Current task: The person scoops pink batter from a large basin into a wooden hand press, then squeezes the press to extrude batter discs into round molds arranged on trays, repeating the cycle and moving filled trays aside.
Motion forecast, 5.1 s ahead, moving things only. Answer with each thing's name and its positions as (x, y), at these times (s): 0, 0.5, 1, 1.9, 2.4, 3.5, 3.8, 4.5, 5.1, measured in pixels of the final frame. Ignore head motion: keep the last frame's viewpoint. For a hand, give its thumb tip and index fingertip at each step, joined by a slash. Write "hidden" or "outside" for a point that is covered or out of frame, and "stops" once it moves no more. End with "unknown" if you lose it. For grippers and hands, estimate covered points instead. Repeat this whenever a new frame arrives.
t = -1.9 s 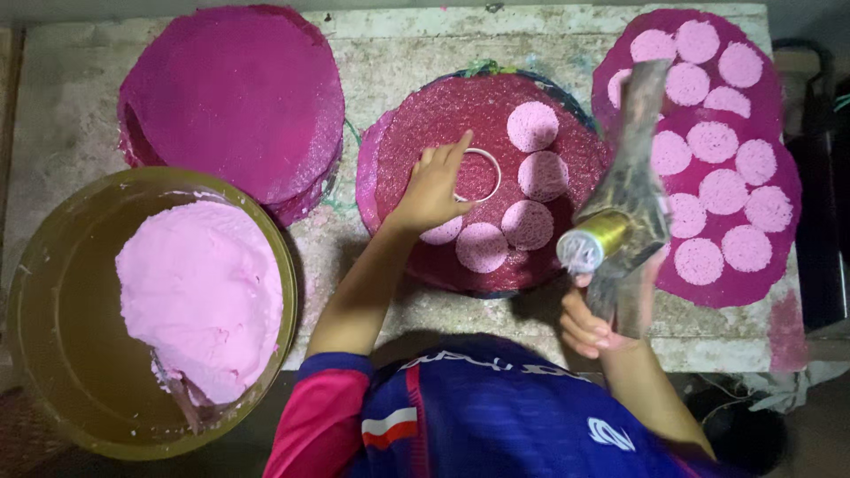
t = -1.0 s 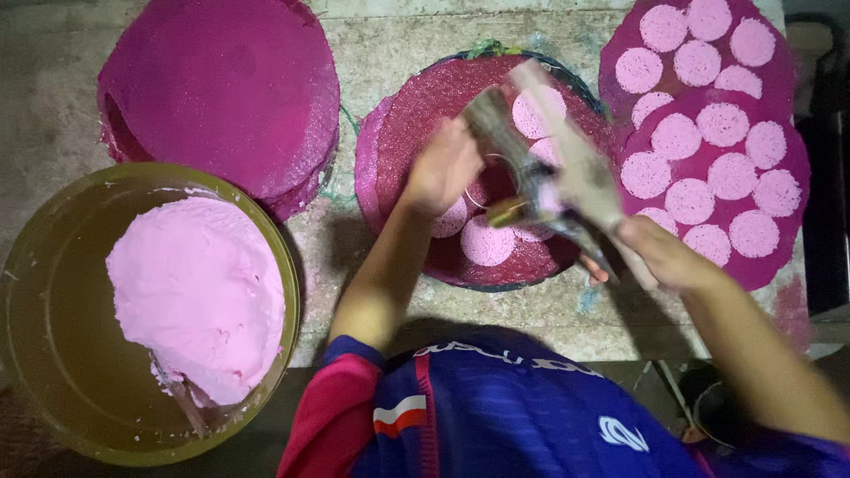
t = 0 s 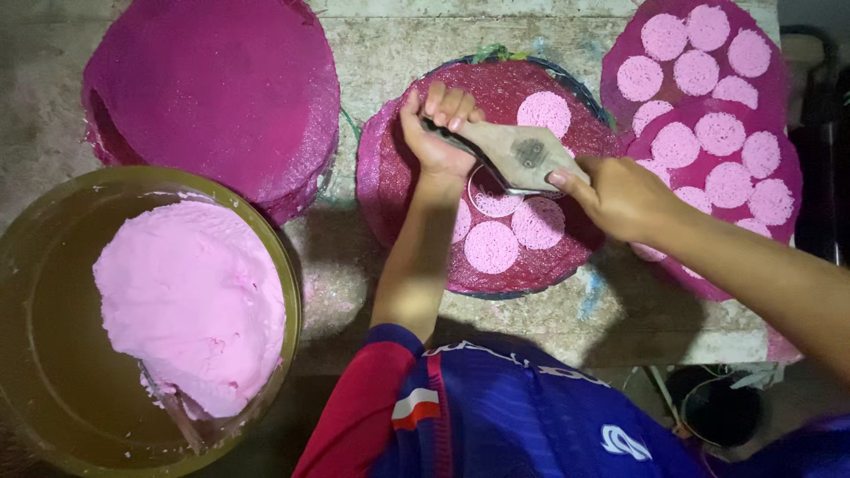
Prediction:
wooden hand press with brass cylinder: (521, 159) (512, 173) (516, 151) (578, 123) (643, 172) (457, 208) (181, 240) (90, 289) outside
white ring mold: (495, 193) (495, 193) (495, 193) (496, 188) (495, 188) (401, 154) stops
left hand: (413, 90)/(431, 114) (414, 109)/(429, 128) (409, 90)/(427, 108) (460, 201)/(472, 174) (473, 206)/(491, 172) (366, 147)/(347, 91) outside/(2, 247) (107, 327)/(108, 297) (225, 467)/(258, 430)
right hand: (553, 177)/(577, 182) (547, 184)/(569, 215) (548, 165)/(563, 173) (614, 168)/(582, 181) (668, 225)/(614, 223) (522, 227)/(507, 285) (240, 239)/(284, 221) (126, 314)/(164, 274) outside

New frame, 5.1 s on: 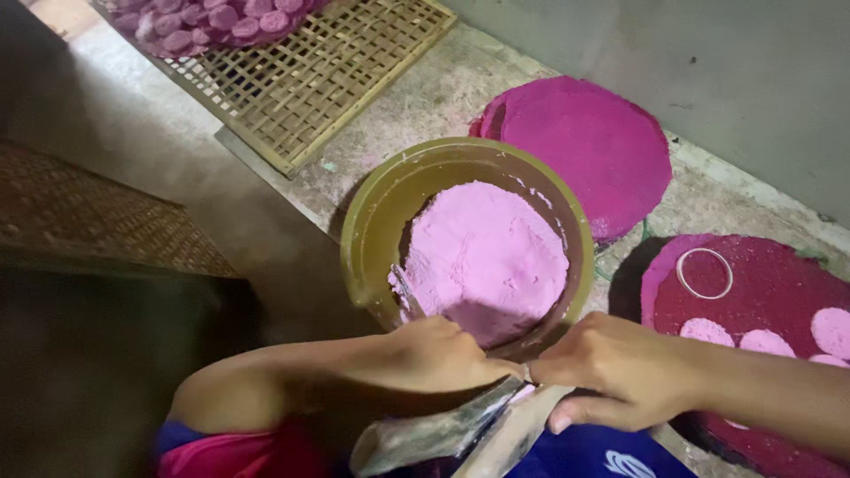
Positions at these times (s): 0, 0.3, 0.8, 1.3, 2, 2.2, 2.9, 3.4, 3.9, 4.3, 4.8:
wooden hand press with brass cylinder: (489, 425) (498, 360) (495, 314) (505, 326) (457, 300) (367, 275) (392, 304) (388, 272) (468, 272) (420, 238) (424, 224)
wooden-handled batter knife: (409, 300) (409, 300) (409, 300) (409, 300) (409, 300) (409, 300) (465, 310) (515, 319) (513, 284) (510, 247) (496, 259)
left hand: (486, 383)/(515, 378) (419, 323)/(440, 301) (483, 359)/(500, 339) (496, 372)/(505, 358) (456, 341)/(456, 325) (388, 285)/(380, 271) (396, 298)/(378, 278) (409, 270)/(384, 246) (483, 285)/(477, 244) (432, 252)/(430, 235) (440, 240)/(419, 208)
right hand: (561, 427)/(560, 394) (613, 419)/(612, 384) (593, 312)/(593, 271) (613, 361)/(588, 371) (597, 335)/(549, 321) (469, 286)/(455, 264) (417, 290)/(417, 285) (537, 322)/(516, 316) (518, 288)/(516, 275) (552, 275)/(533, 239) (521, 285)/(513, 273)

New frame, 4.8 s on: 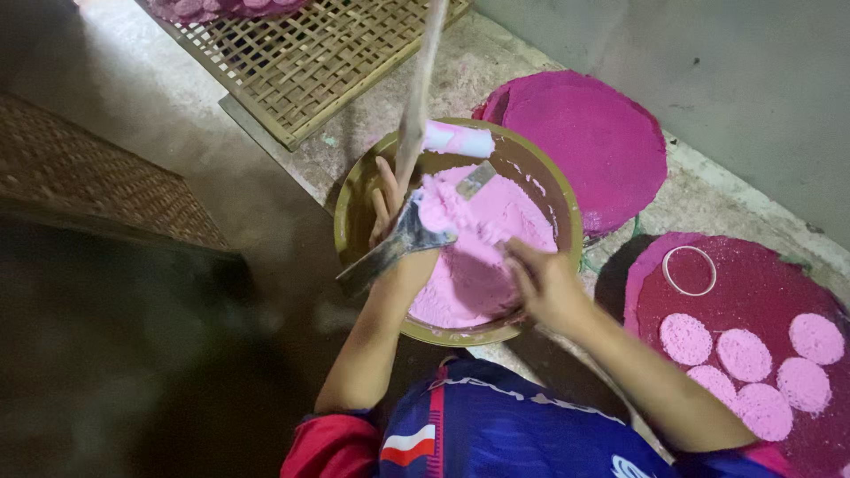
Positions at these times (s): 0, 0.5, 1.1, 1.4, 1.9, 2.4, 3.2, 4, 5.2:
wooden hand press with brass cylinder: (418, 199) (449, 242) (445, 249) (403, 226) (325, 178) (625, 335) (755, 407) outside (767, 412)
wooden-handled batter knife: (485, 236) (472, 249) (470, 248) (469, 247) (431, 263) (431, 270) stops
round dark red mesh tray: (744, 345) (744, 345) (744, 345) (744, 345) (744, 345) (744, 345) (744, 345) (739, 349) (775, 345)
left hand: (432, 216)/(415, 183) (453, 247)/(446, 208) (451, 268)/(448, 228) (417, 239)/(417, 206) (356, 196)/(350, 182) (565, 361)/(600, 319) (701, 375)/(742, 330) (637, 354)/(630, 303) (731, 299)/(768, 283)
right hand: (508, 265)/(501, 253) (498, 271)/(495, 258) (484, 279)/(481, 265) (519, 272)/(512, 252) (457, 287)/(445, 261) (749, 361)/(791, 252) outside/(704, 454) outside/(831, 457) outside

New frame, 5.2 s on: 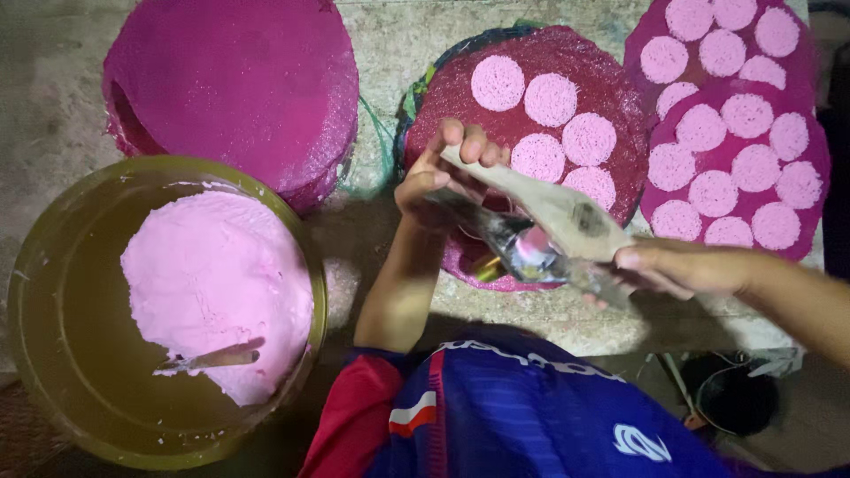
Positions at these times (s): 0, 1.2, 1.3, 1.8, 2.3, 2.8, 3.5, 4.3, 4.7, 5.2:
wooden hand press with brass cylinder: (547, 236) (499, 176) (490, 181) (499, 176) (490, 183) (608, 185) (694, 183) (554, 162) (493, 129) (502, 120)
white ring mold: (474, 215) (474, 215) (474, 215) (474, 215) (474, 215) (486, 213) (476, 180) (481, 160) stops
left hand: (437, 182)/(452, 142) (381, 100)/(396, 112) (371, 104)/(385, 114) (386, 109)/(403, 116) (373, 111)/(399, 103) (460, 229)/(476, 197) (476, 213)/(452, 131) (420, 98)/(492, 74) (350, 71)/(387, 87) (383, 65)/(403, 83)
right hand: (614, 252)/(591, 273) (532, 209)/(543, 204) (522, 213)/(531, 211) (537, 206)/(552, 219) (530, 221)/(520, 194) (666, 255)/(602, 228) (729, 263)/(661, 219) (613, 191)/(589, 223) (531, 142)/(557, 169) (531, 134)/(570, 151)

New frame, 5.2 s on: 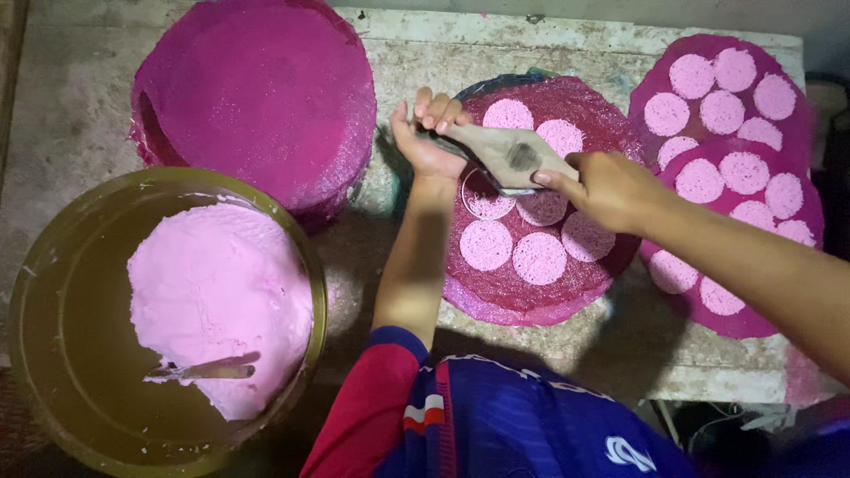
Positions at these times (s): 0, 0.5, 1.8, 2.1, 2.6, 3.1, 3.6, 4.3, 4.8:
wooden hand press with brass cylinder: (510, 159) (496, 172) (646, 180) (692, 219) (684, 228) (509, 273) (388, 343) (327, 341) (286, 392)
white ring mold: (489, 194) (489, 194) (488, 190) (487, 190) (456, 140) (453, 145) stops
left hand: (401, 99)/(418, 117) (392, 111)/(411, 125) (475, 203)/(486, 170) (500, 215)/(474, 152) (483, 165)/(438, 84) (461, 226)/(447, 136) (307, 289)/(327, 206) (166, 466)/outside (131, 404)/(120, 293)
right hand: (537, 176)/(574, 193) (525, 184)/(553, 208) (686, 241)/(624, 233) (716, 270)/(631, 271) (711, 280)/(624, 276) (530, 290)/(532, 366) (435, 346)/(459, 404) (372, 392)/(401, 422) (369, 383)/(399, 412)

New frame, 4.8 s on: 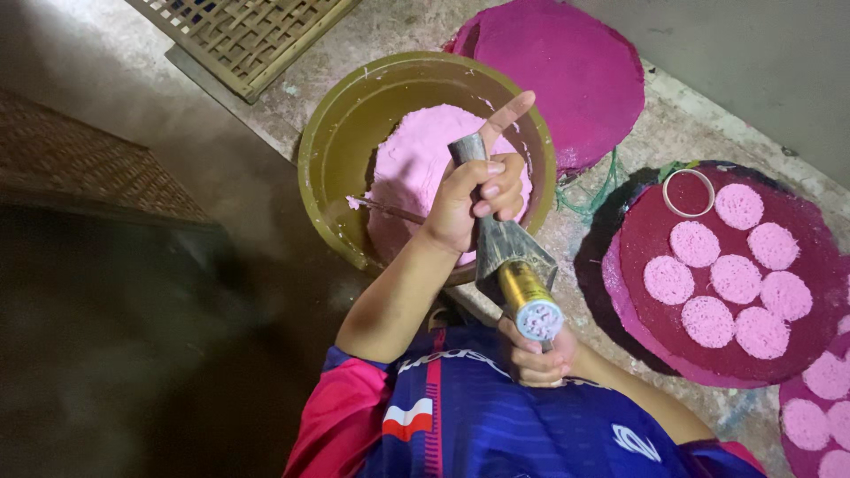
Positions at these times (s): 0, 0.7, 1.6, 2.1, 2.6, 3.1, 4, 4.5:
wooden hand press with brass cylinder: (513, 255) (460, 95) (448, 284) (456, 321) (449, 229) (473, 240) (480, 244) (455, 208)
left hand: (499, 165)/(528, 101) outside/(397, 15) (427, 290)/(456, 270) (444, 290)/(463, 283) (395, 253)/(447, 240) (442, 287)/(467, 250) (456, 288)/(472, 269) (470, 245)/(463, 194)
right hand: (528, 308)/(538, 347) (489, 116)/(492, 84) (502, 286)/(499, 220) (526, 311)/(518, 296) (597, 195)/(591, 191) (591, 226)/(560, 241) (573, 285)/(547, 295) (604, 286)/(585, 280)

